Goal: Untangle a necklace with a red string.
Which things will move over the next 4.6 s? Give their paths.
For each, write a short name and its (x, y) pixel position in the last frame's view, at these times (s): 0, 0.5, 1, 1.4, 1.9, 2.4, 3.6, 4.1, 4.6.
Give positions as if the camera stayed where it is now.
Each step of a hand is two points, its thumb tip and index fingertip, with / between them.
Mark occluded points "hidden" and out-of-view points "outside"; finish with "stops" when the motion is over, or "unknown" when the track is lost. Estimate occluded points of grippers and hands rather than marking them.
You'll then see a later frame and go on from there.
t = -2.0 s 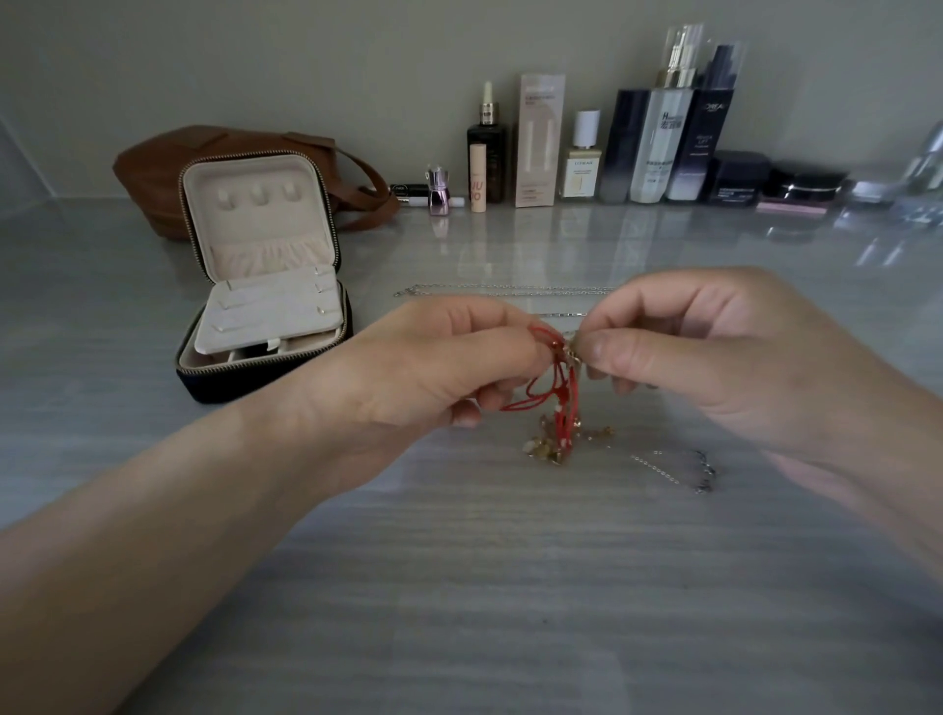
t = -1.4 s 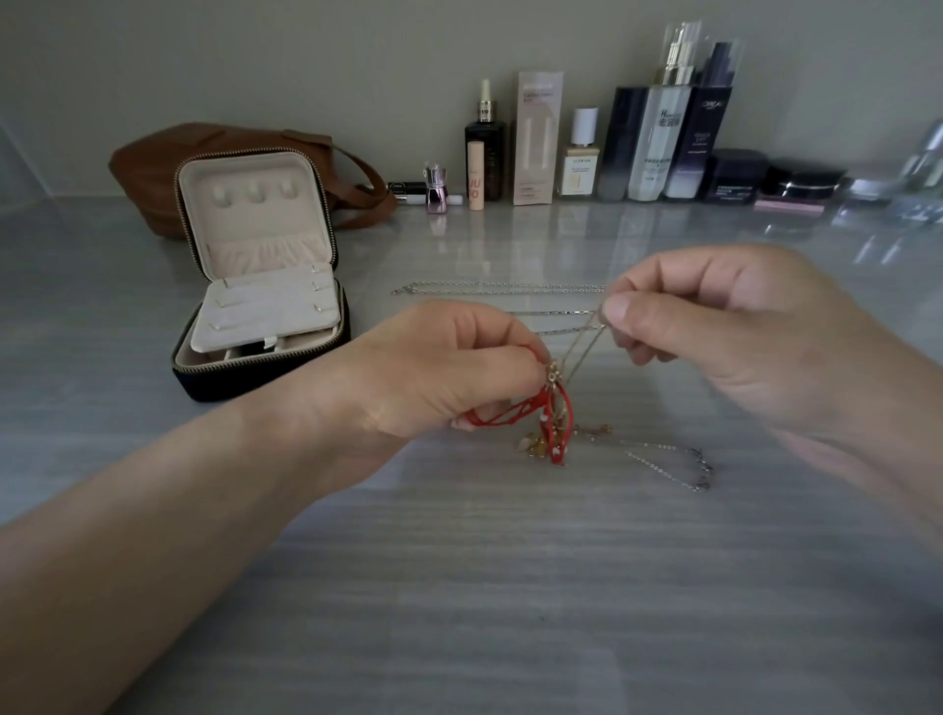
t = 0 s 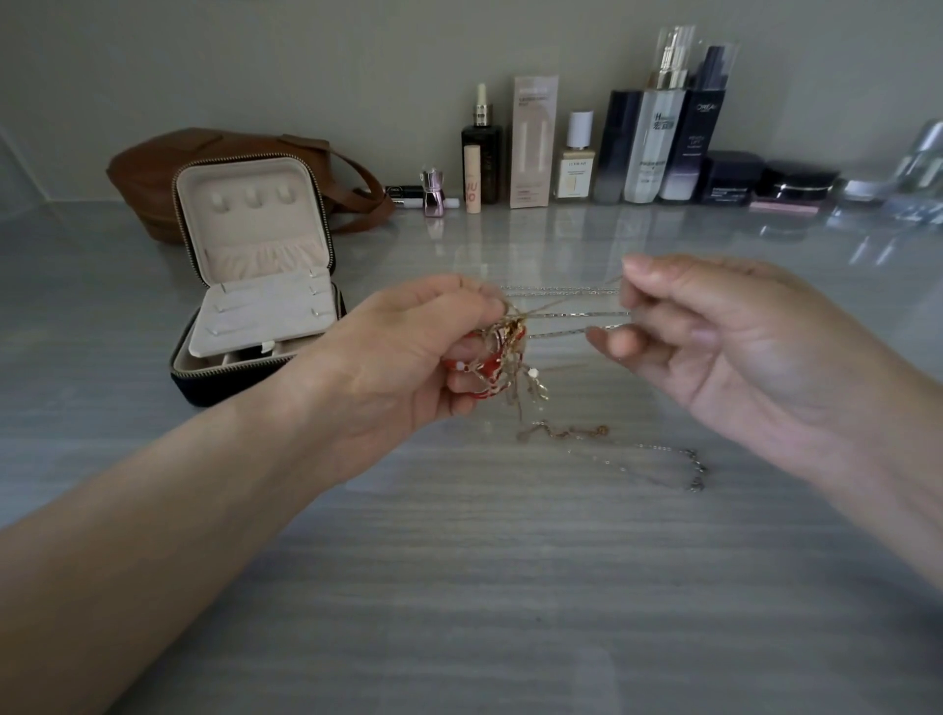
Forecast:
tangled bunch of necklaces with red string: (501, 361) (502, 363) (501, 368) (477, 425) (484, 389) (474, 324) (494, 310) (532, 351) (546, 424)
left hand: (499, 313)/(504, 323) (504, 314)/(510, 319) (517, 297)/(516, 312) (577, 433)/(557, 416) (536, 426)/(557, 401) (525, 328)/(527, 326) (562, 307)/(561, 314) (572, 288)/(559, 315) (579, 366)/(568, 371)
right hand: (625, 271)/(619, 301) (622, 285)/(617, 298) (557, 389)/(538, 392) (575, 338)/(556, 364) (560, 323)/(555, 351) (570, 322)/(567, 374) (640, 283)/(636, 301) (746, 150)/(735, 161) (648, 231)/(646, 229)

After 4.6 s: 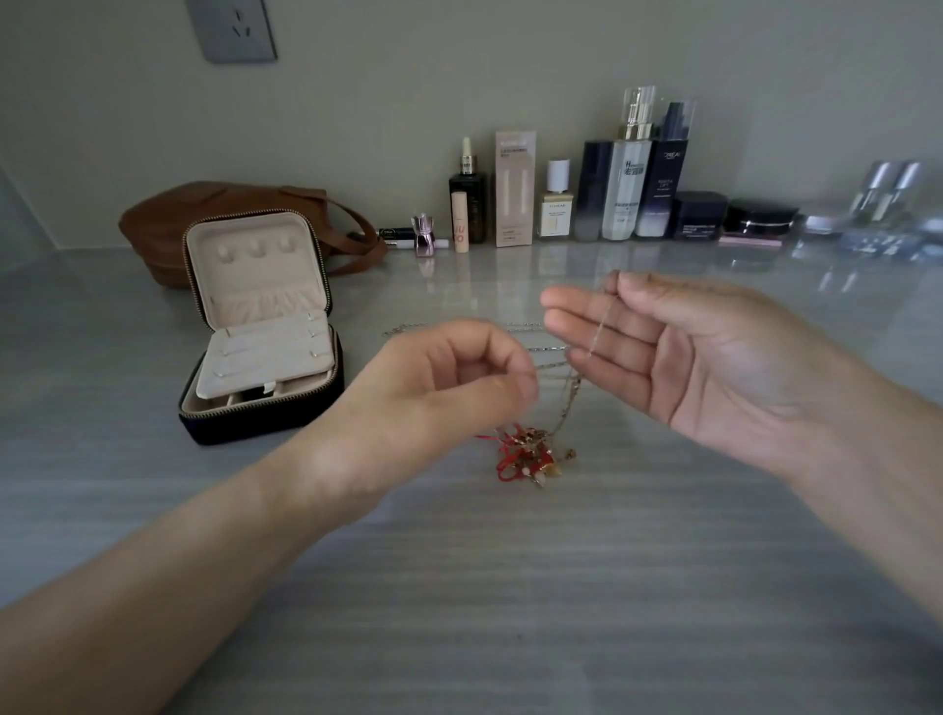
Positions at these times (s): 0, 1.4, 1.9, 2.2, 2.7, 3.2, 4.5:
tangled bunch of necklaces with red string: (525, 454) (468, 359) (465, 420) (475, 414) (483, 416) (489, 417) (501, 398)
left hand: (548, 402)/(538, 407) (453, 351)/(393, 409) (471, 429)/(413, 404) (469, 441)/(418, 427) (521, 436)/(512, 404) (496, 377)/(500, 387) (447, 294)/(444, 314)
right hand: (606, 281)/(604, 280) (761, 186)/(767, 215) (698, 348)/(719, 354) (648, 407)/(680, 412) (511, 407)/(509, 412) (525, 373)/(535, 396) (521, 377)/(525, 393)

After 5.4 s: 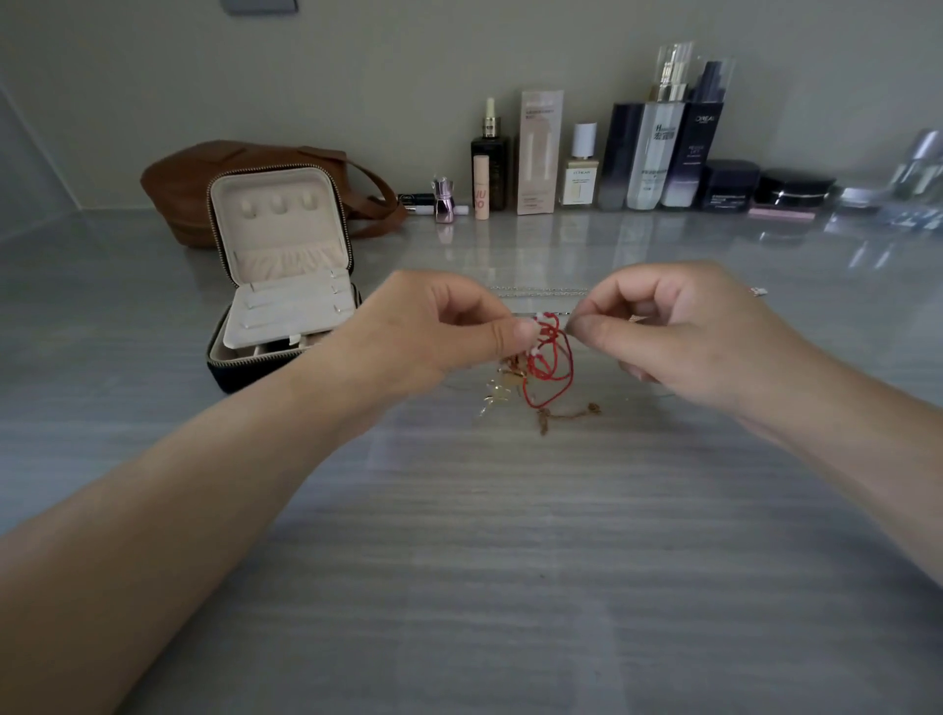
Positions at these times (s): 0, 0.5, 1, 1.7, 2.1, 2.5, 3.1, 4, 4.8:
tangled bunch of necklaces with red string: (539, 361) (520, 345) (539, 345) (530, 329) (533, 339) (536, 381) (521, 355) (504, 352) (504, 377)
left hand: (552, 332)/(536, 347) (529, 320)/(521, 338) (520, 335)/(531, 339) (516, 297)/(541, 332) (497, 297)/(492, 322) (538, 349)/(565, 339) (514, 305)/(512, 324) (500, 316)/(499, 330) (536, 319)/(534, 341)
right hand: (561, 321)/(563, 334) (548, 284)/(552, 324) (546, 314)/(555, 323) (499, 382)/(522, 352) (533, 334)/(524, 356) (524, 381)/(535, 374) (543, 342)/(538, 342) (591, 283)/(584, 331) (547, 413)/(520, 401)

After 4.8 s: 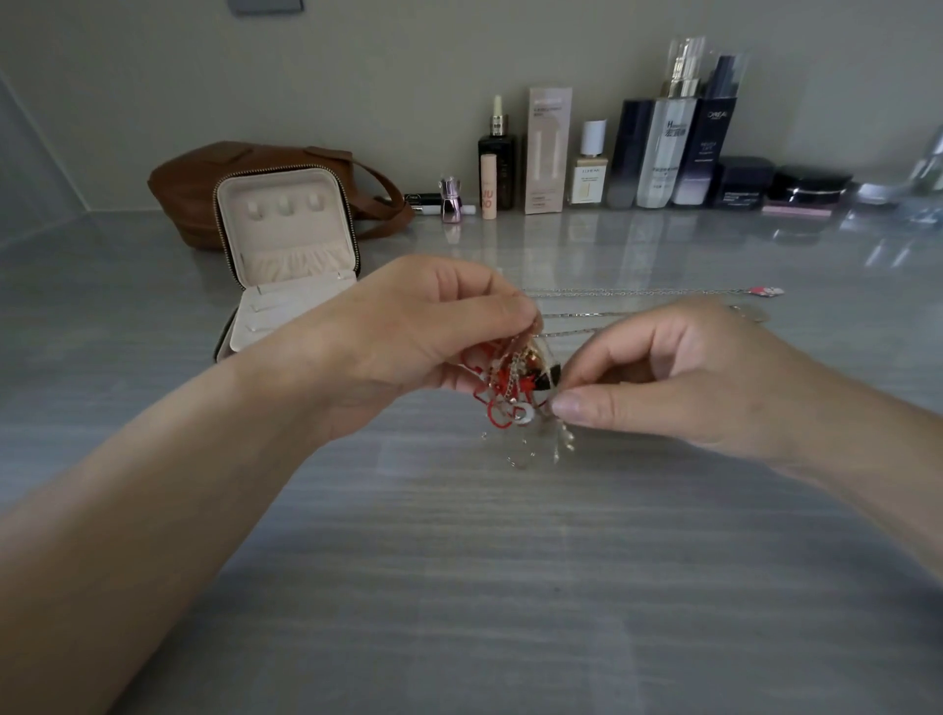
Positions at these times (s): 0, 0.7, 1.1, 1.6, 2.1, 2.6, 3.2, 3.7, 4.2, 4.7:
tangled bunch of necklaces with red string: (516, 383) (543, 404) (547, 382) (550, 370) (550, 385) (541, 464) (567, 487) (593, 398) (628, 389) (646, 408)
left hand: (549, 323)/(547, 346) (558, 322)/(548, 332) (530, 279)/(520, 319) (523, 242)/(507, 296) (516, 245)/(541, 273) (474, 298)/(483, 265) (486, 332)/(452, 332) (576, 374)/(604, 353) (534, 298)/(555, 316) (422, 229)/(435, 239)
right hand: (562, 421)/(532, 408) (552, 367)/(545, 368) (571, 328)/(563, 360) (581, 296)/(565, 346) (610, 310)/(640, 352) (597, 510)/(624, 502) (570, 545)/(580, 488) (579, 323)/(578, 330) (583, 301)/(583, 330) (606, 383)/(567, 352)

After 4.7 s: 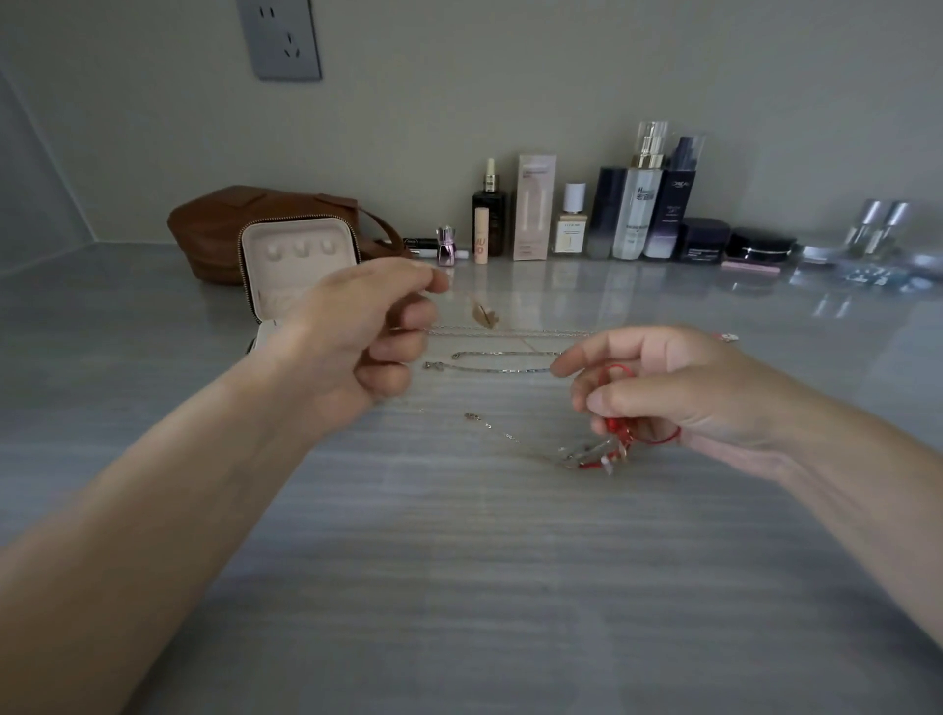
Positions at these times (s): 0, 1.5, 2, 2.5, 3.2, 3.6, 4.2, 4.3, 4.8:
tangled bunch of necklaces with red string: (619, 433) (596, 450) (601, 453) (593, 438) (605, 431) (584, 444) (583, 430) (581, 432) (568, 425)
left hand: (433, 278)/(444, 288) (458, 356)/(474, 382) (565, 335)/(583, 360) (472, 225)/(478, 230) (475, 263)/(492, 266) (486, 285)/(506, 295) (598, 367)/(581, 352) (574, 346)/(563, 370) (513, 293)/(510, 325)
right hand: (586, 412)/(553, 385) (579, 318)/(579, 322) (574, 310)/(574, 316) (556, 385)/(561, 379) (582, 333)/(575, 334) (565, 360)/(561, 360) (554, 345)/(567, 321) (555, 351)/(573, 320) (558, 413)/(562, 389)

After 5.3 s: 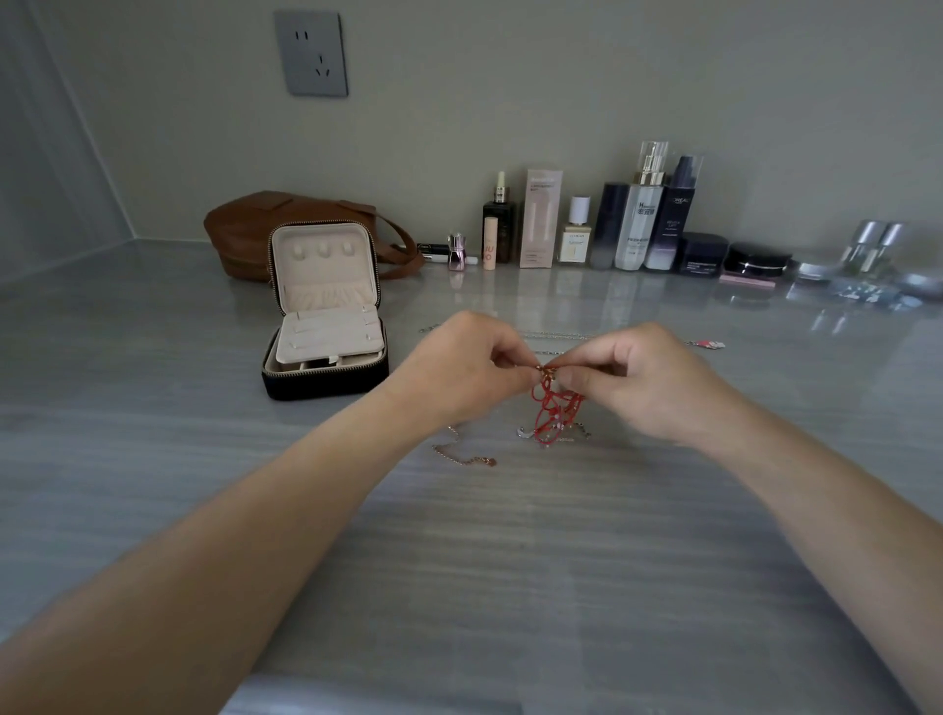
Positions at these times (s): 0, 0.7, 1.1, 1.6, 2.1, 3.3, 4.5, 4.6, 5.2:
tangled bunch of necklaces with red string: (554, 410) (560, 401) (557, 394) (554, 398) (559, 384) (566, 400) (558, 411) stops
left hand: (544, 371)/(541, 374) (535, 348)/(542, 359) (532, 338)/(538, 351) (546, 337)/(560, 336) (535, 334)/(545, 342) (559, 370)/(566, 362) (560, 364)/(567, 369) stops
right hand: (545, 376)/(529, 373) (558, 371)/(562, 377) (559, 376)/(561, 378) (538, 381)/(552, 368) (558, 349)/(563, 352) (553, 367)/(562, 367) (562, 363)/(560, 370) (552, 383)/(553, 376) (570, 378)/(559, 373)

